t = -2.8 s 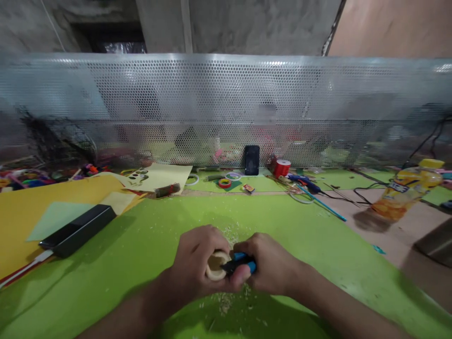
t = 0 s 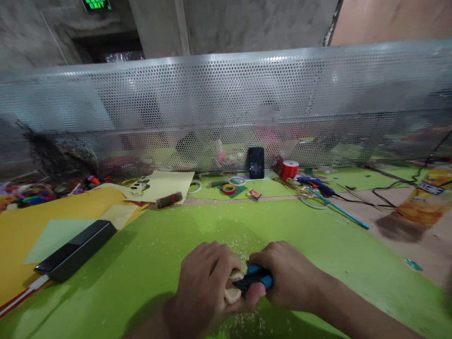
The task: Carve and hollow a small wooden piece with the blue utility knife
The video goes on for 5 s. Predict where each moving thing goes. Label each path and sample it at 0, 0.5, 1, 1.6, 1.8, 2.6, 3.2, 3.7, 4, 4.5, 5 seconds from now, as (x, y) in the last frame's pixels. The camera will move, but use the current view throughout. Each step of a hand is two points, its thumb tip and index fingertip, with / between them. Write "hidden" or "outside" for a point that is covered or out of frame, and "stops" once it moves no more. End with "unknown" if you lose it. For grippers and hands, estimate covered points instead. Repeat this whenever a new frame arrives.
small hollow wooden piece: (233, 287) (234, 288) (236, 289) (236, 293) (235, 293) (232, 292) (235, 292) (237, 293) (237, 296) (237, 292) (228, 268)
blue and black utility knife: (260, 277) (260, 280) (261, 284) (264, 292) (264, 293) (260, 291) (263, 288) (263, 287) (264, 288) (265, 285) (258, 270)
left hand: (258, 280)/(239, 275) (262, 288)/(241, 279) (269, 297)/(242, 280) (273, 307)/(244, 281) (273, 316)/(243, 280) (269, 307)/(243, 282) (270, 298)/(246, 284) (270, 297)/(247, 285) (268, 296)/(248, 287) (269, 297)/(249, 283) (257, 281)/(239, 263)
right hand: (269, 287)/(265, 283) (269, 293)/(265, 289) (269, 298)/(266, 292) (264, 307)/(266, 299) (260, 308)/(267, 299) (268, 308)/(266, 302) (271, 304)/(265, 297) (269, 303)/(263, 295) (267, 302)/(262, 294) (268, 301)/(264, 292) (263, 284)/(262, 277)

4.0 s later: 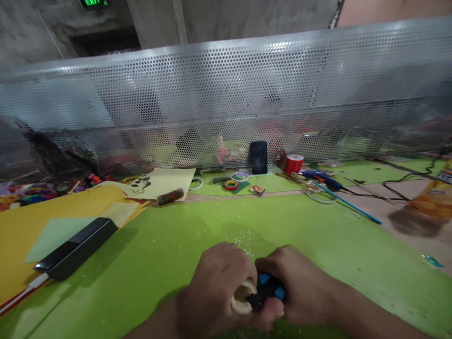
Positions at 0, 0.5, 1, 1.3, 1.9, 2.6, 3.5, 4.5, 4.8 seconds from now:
small hollow wooden piece: (244, 298) (243, 293) (233, 267) (230, 259) (230, 256) (230, 256) (239, 275) (237, 278) (238, 281)
blue and black utility knife: (271, 287) (273, 284) (264, 268) (261, 259) (260, 257) (263, 257) (266, 267) (266, 271) (266, 274)
left hand: (278, 298)/(256, 288) (279, 299)/(257, 284) (264, 280)/(245, 262) (256, 269)/(241, 251) (255, 268)/(237, 250) (257, 268)/(237, 248) (268, 288)/(248, 268) (266, 298)/(247, 269) (270, 303)/(248, 274)
right hand: (276, 303)/(270, 293) (276, 301)/(271, 291) (270, 283)/(268, 276) (268, 266)/(264, 260) (266, 266)/(263, 261) (268, 262)/(267, 259) (270, 274)/(266, 269) (264, 278)/(263, 268) (266, 278)/(262, 271)

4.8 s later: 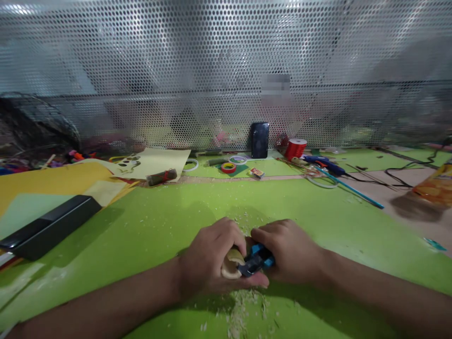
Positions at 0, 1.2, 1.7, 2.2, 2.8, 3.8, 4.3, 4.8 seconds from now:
small hollow wooden piece: (232, 264) (233, 251) (231, 246) (231, 242) (229, 249) (234, 247) stops
blue and black utility knife: (262, 256) (260, 245) (260, 241) (261, 240) (261, 245) stops
left hand: (267, 286)/(245, 256) (258, 260)/(241, 243) (258, 255)/(240, 236) (258, 253)/(238, 234) (256, 263)/(239, 240) (260, 259)/(239, 240) (260, 254)/(237, 236) (259, 260)/(238, 239)
right hand: (261, 261)/(258, 253) (263, 253)/(259, 246) (264, 247)/(259, 238) (267, 242)/(262, 234) (268, 249)/(262, 240) (266, 250)/(260, 242) (268, 243)/(264, 239) (269, 249)/(263, 241)

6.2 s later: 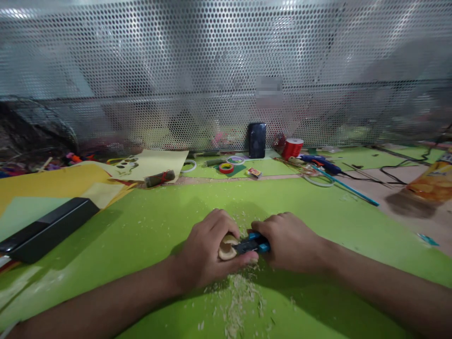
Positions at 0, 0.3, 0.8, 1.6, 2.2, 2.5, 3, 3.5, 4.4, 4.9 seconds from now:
small hollow wooden piece: (228, 247) (228, 245) (230, 248) (229, 246) (231, 242) (230, 242) (227, 253) (226, 253) stops
blue and black utility knife: (259, 242) (258, 243) (258, 247) (257, 245) (257, 240) (258, 242) (259, 250) (260, 247) (256, 254) (256, 249)
left hand: (253, 258)/(237, 240) (254, 255)/(235, 238) (254, 262)/(237, 241) (255, 264)/(237, 242) (256, 252)/(233, 236) (256, 254)/(233, 236) (257, 285)/(239, 240) (258, 277)/(235, 248) (254, 267)/(234, 254) (252, 264)/(233, 251)
right hand: (267, 248)/(260, 244) (265, 248)/(261, 243) (263, 252)/(261, 247) (264, 255)/(258, 247) (262, 245)/(261, 241) (266, 244)/(264, 242) (263, 257)/(254, 247) (263, 253)/(257, 247) (263, 260)/(259, 255) (262, 257)/(256, 251)

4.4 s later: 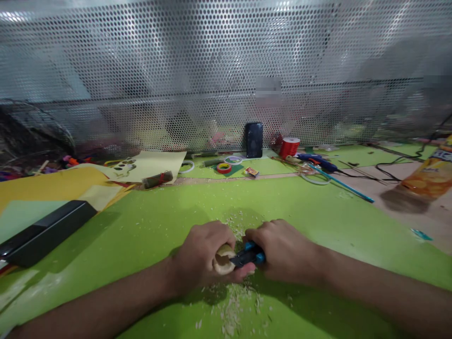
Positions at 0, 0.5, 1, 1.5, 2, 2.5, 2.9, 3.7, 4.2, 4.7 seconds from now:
small hollow wooden piece: (224, 259) (224, 256) (226, 255) (224, 251) (222, 243) (223, 244) (223, 244) (226, 249) (226, 243) (227, 241)
blue and black utility knife: (254, 252) (253, 248) (257, 246) (264, 245) (268, 220) (264, 234) (261, 237) (262, 242) (264, 233) (264, 233)
left hand: (251, 265)/(232, 253) (249, 262)/(230, 250) (257, 278)/(233, 247) (255, 274)/(231, 245) (250, 269)/(231, 240) (251, 271)/(232, 239) (251, 271)/(231, 239) (251, 270)/(233, 243) (248, 260)/(234, 234) (248, 256)/(234, 234)
right hand: (261, 258)/(257, 254) (259, 256)/(254, 250) (262, 255)/(253, 248) (261, 252)/(264, 249) (254, 243)/(261, 229) (247, 255)/(267, 249) (245, 255)/(258, 248) (249, 262)/(264, 262) (253, 251)/(270, 252) (245, 246)/(258, 250)

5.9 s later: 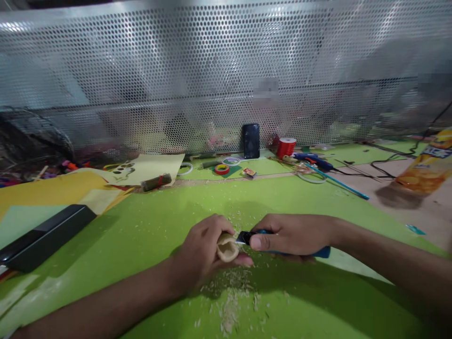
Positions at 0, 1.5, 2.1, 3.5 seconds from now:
blue and black utility knife: (274, 243) (276, 254) (278, 248) (270, 229)
left hand: (251, 264)/(234, 237) (244, 254)/(234, 241) (251, 263)/(234, 239) (247, 258)/(233, 237)
right hand: (251, 251)/(271, 256) (246, 260)/(271, 266) (249, 250)/(269, 259) (259, 250)/(277, 243)

